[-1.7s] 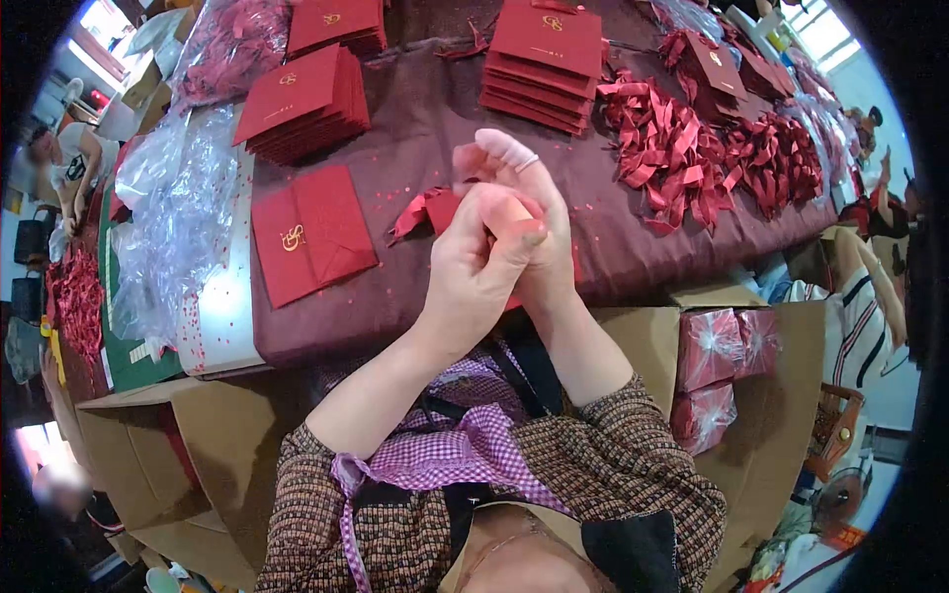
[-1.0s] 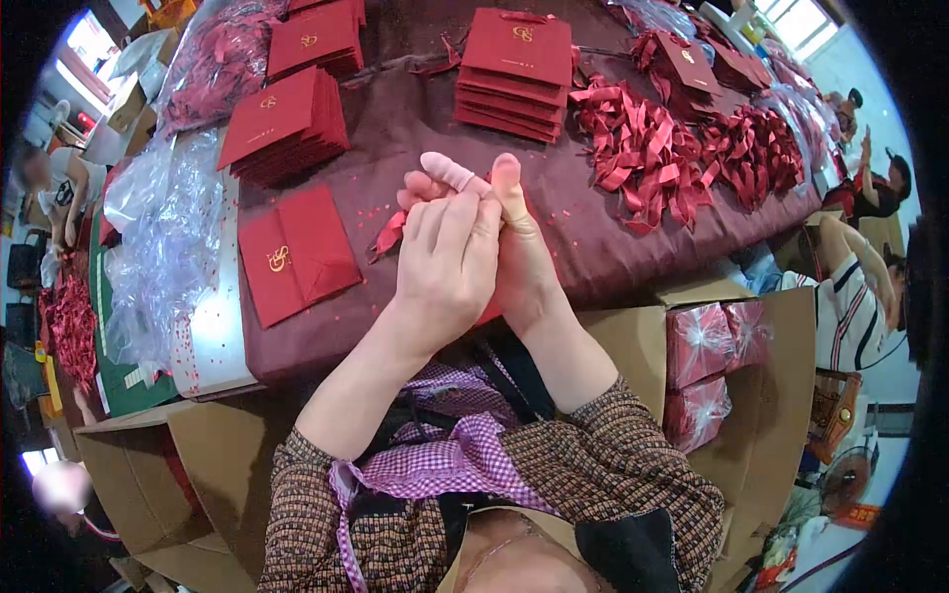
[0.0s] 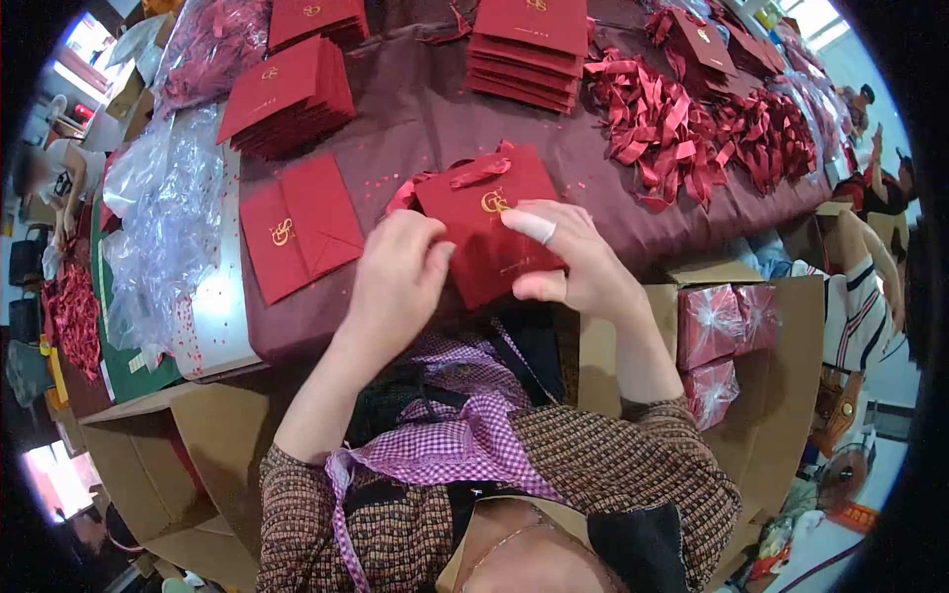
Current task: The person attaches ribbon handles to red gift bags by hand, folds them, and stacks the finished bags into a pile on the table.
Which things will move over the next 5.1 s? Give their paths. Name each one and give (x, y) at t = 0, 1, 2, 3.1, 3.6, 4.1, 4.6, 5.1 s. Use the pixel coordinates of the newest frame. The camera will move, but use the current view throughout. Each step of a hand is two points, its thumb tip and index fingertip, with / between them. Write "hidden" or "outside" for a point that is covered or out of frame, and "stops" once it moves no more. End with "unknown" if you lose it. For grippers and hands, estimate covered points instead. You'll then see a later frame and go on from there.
red gift bag with gold logo: (492, 225) outside (533, 24) stops
red gift bag with gold logo: (301, 227) (301, 227) (299, 235) (346, 232) (383, 239) (385, 240) (387, 242) (399, 232)
red satin ribbon: hidden hidden hidden (517, 142) (490, 161) (477, 158) (478, 165) (486, 142)
left hand: (438, 247)/(436, 230) (305, 263)/(301, 244) (253, 234)/(234, 233) (290, 209)/(274, 210) (327, 203)/(323, 186) (332, 200)/(329, 186) (344, 199)/(342, 185) (350, 195)/(354, 173)
right hand: (521, 295)/(511, 218) outside (609, 127)/(608, 115) (416, 194)/(411, 177) (381, 207)/(379, 195) (365, 196)/(369, 184) (373, 193)/(369, 184) (382, 183)/(386, 175)

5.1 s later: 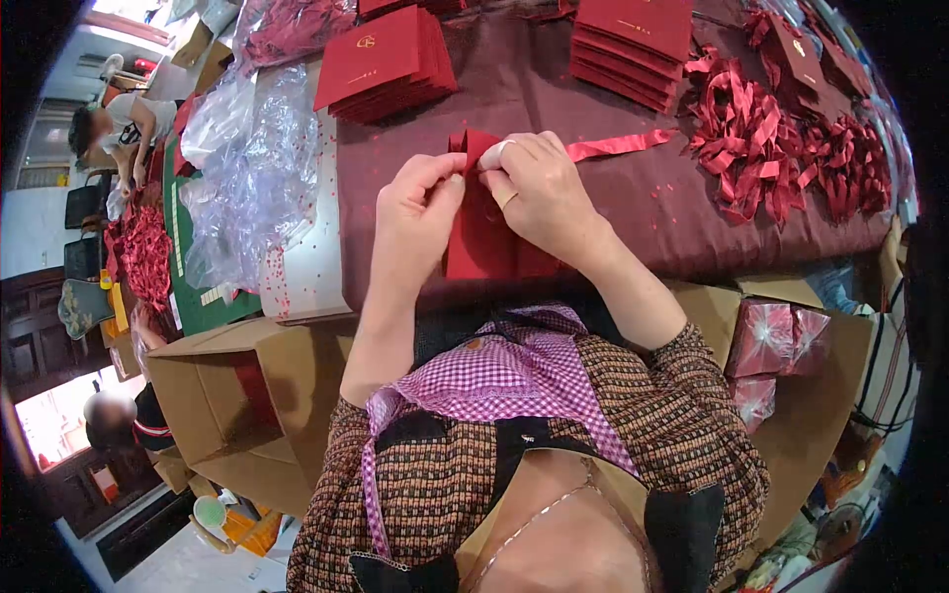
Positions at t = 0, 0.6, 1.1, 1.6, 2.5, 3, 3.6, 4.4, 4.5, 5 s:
red gift bag with gold logo: (498, 212) (526, 224) (509, 226) (522, 232) (514, 217) (511, 183) (521, 179) (531, 178) (538, 181) (540, 198)
red satin ribbon: (590, 150) (624, 156) (462, 161) (501, 177) (547, 159) (507, 165) (507, 151) (518, 146) (525, 149) (513, 158)
left hand: (459, 182)/(463, 160) (474, 184)/(479, 170) (390, 158)/(389, 147) (465, 221)/(456, 205) (454, 208)/(451, 208) (454, 187)/(451, 185) (473, 212)/(469, 181) (478, 207)/(481, 184) (477, 213)/(485, 186) (483, 222)/(489, 210)
right hand: (490, 174)/(495, 168) (503, 152)/(485, 134) (520, 147)/(509, 143) (505, 155)/(490, 144) (620, 134)/(625, 132) (563, 213)/(558, 202) (509, 211)/(511, 201) (514, 208)/(513, 192) (518, 209)/(517, 193) (522, 216)/(509, 195)

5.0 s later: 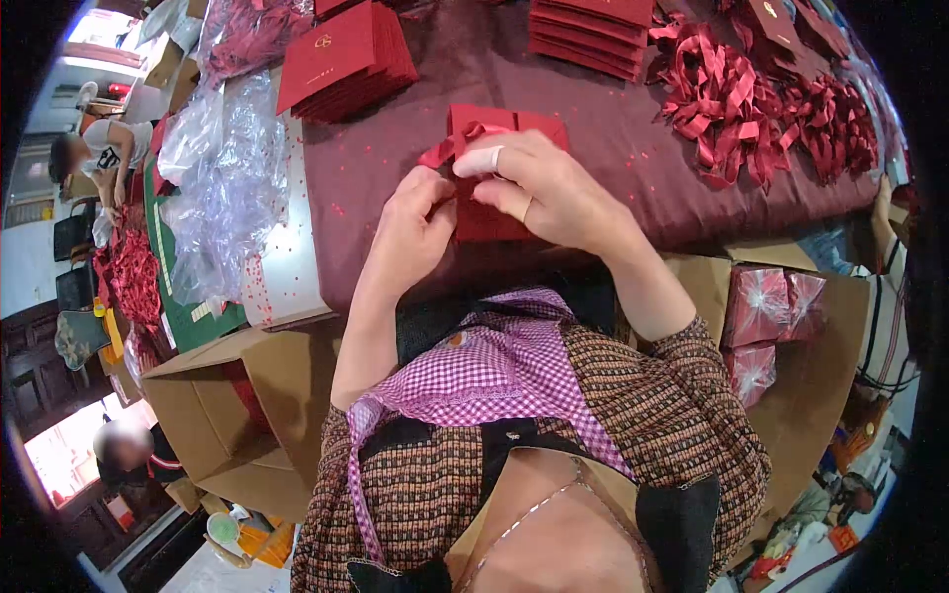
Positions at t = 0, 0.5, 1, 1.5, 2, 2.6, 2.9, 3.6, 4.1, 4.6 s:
red gift bag with gold logo: (504, 175) (511, 257) (497, 251) (472, 200) (478, 187) (478, 192) (480, 194) (479, 204) (491, 224) (485, 213)
red satin ribbon: (472, 136) (427, 194) (453, 175) (380, 152) (390, 140) (394, 145) (396, 148) hidden hidden (424, 189)
red satin ribbon: hidden hidden hidden hidden (649, 63) (604, 160) (605, 162) (591, 158) (612, 155) (446, 149)
left hand: (449, 206)/(454, 193) (368, 177)/(370, 185) (476, 199)/(484, 162) (403, 170)/(405, 160) (419, 166)/(421, 149) (429, 171)/(429, 150) (432, 173)/(431, 150) (436, 176)/(436, 155) (449, 183)/(450, 171) (354, 166)/(350, 152)
right hand: (485, 195)/(468, 174) (510, 206)/(504, 203) (509, 175)/(508, 183) (676, 117)/(665, 100) (584, 110)/(589, 101) (465, 157)/(469, 150) (462, 157)/(468, 152) (474, 156)/(472, 146) (475, 147)/(451, 141) (506, 135)/(496, 130)

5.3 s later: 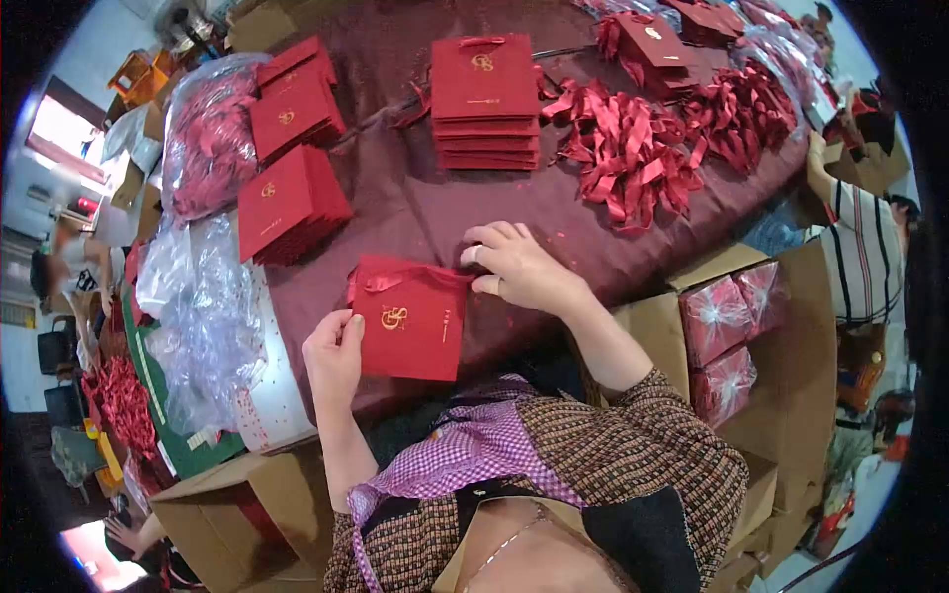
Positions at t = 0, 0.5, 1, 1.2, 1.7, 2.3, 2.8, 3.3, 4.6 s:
red gift bag with gold logo: (408, 319) (406, 314) (404, 283) (412, 282) (414, 284) (415, 284) (417, 280) (412, 281) (407, 282)
red satin ribbon: (420, 276) (428, 266) (422, 257) (400, 257) (398, 261) (400, 260) (404, 256) (397, 255) (392, 257)
left hand: (356, 318)/(351, 314) (353, 313)/(350, 313) (365, 305)/(362, 287) (376, 323)/(372, 293) (379, 324)/(372, 301) (383, 327)/(374, 303) (385, 324)/(380, 306) (376, 318)/(372, 299) (382, 317)/(380, 305)
right hand: (481, 282)/(472, 261) (505, 246)/(494, 237) (495, 278)/(487, 266) (470, 279)/(459, 271) (420, 323)/(415, 312) (408, 319)/(413, 314) (408, 314)/(413, 308) (416, 309)/(423, 305) (404, 311)/(412, 305)

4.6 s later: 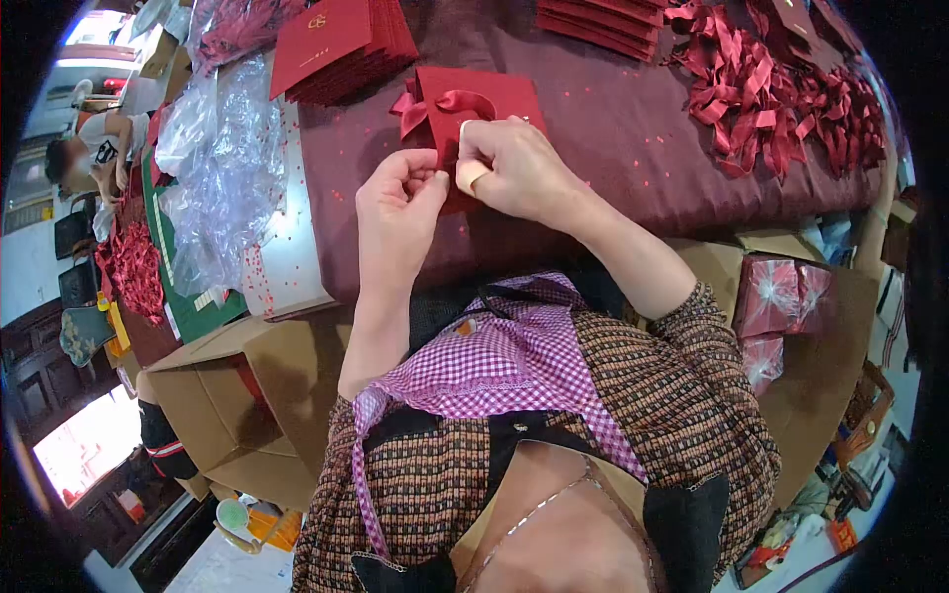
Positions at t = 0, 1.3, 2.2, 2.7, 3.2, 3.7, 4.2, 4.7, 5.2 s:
red gift bag with gold logo: (480, 136) (480, 143) (493, 142) (498, 163) (545, 256) (534, 179) (499, 141) outside outside
red satin ribbon: (467, 102) (465, 106) (483, 102) (447, 161) (415, 220) (476, 90) (468, 82) hidden outside
left hand: (439, 173)/(438, 158) (433, 179)/(432, 151) (428, 184)/(434, 165) (425, 207)/(436, 190) (358, 180)/(373, 184) (425, 181)/(446, 157) (418, 141)/(433, 128) unknown
right hand: (469, 171)/(481, 166) (474, 179)/(480, 176) (471, 177)/(483, 175) (484, 210)/(469, 159) (502, 257)/(508, 255) (505, 100)/(512, 106) (562, 108)/(561, 68) unknown

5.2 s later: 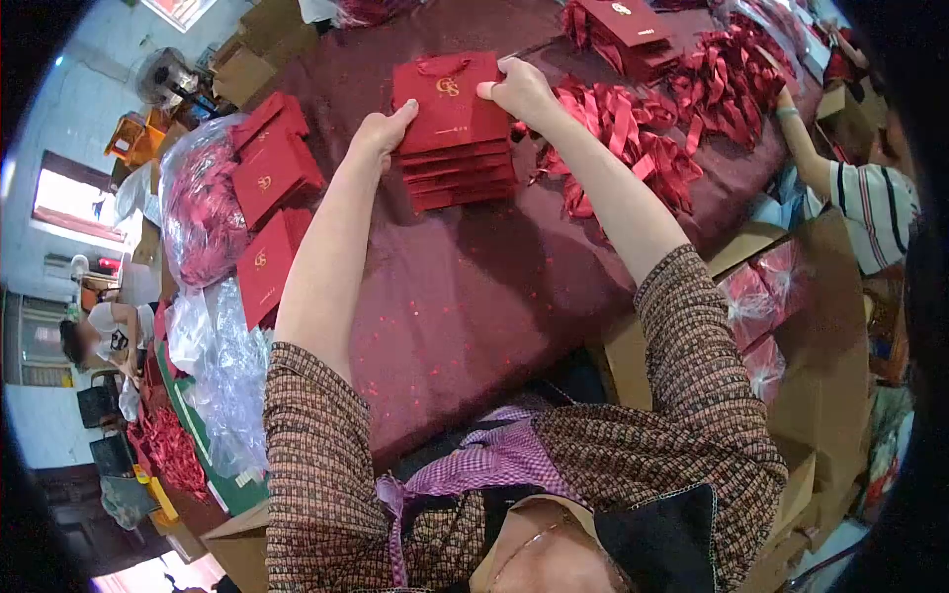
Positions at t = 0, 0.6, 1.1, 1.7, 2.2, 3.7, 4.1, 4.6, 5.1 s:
red gift bag with gold logo: (451, 102) (454, 122) (454, 123) (449, 149) (433, 221) hidden hidden hidden hidden
red satin ribbon: (443, 65) (447, 86) (447, 83) (435, 104) hidden hidden hidden hidden hidden
stack of red gift bags with ribbon handles: (455, 136) (457, 143) (457, 143) (446, 151) (425, 186) (404, 219) (420, 213) (415, 217) (433, 217)
left hand: (413, 99)/(411, 126) (428, 125)/(422, 134) (424, 122)/(427, 133) (411, 157)/(406, 137) (421, 247)/(394, 199) (388, 196)/(338, 183) (376, 161)/(375, 156) (405, 201)/(352, 129) (410, 228)/(392, 178)
right hand: (477, 86)/(497, 75) (481, 114)/(514, 111) (486, 114)/(506, 122) (484, 131)/(479, 122) (475, 211)/(460, 136) (427, 182)/(392, 137) (431, 191)/(399, 132) (429, 194)/(407, 151) (438, 213)/(402, 161)

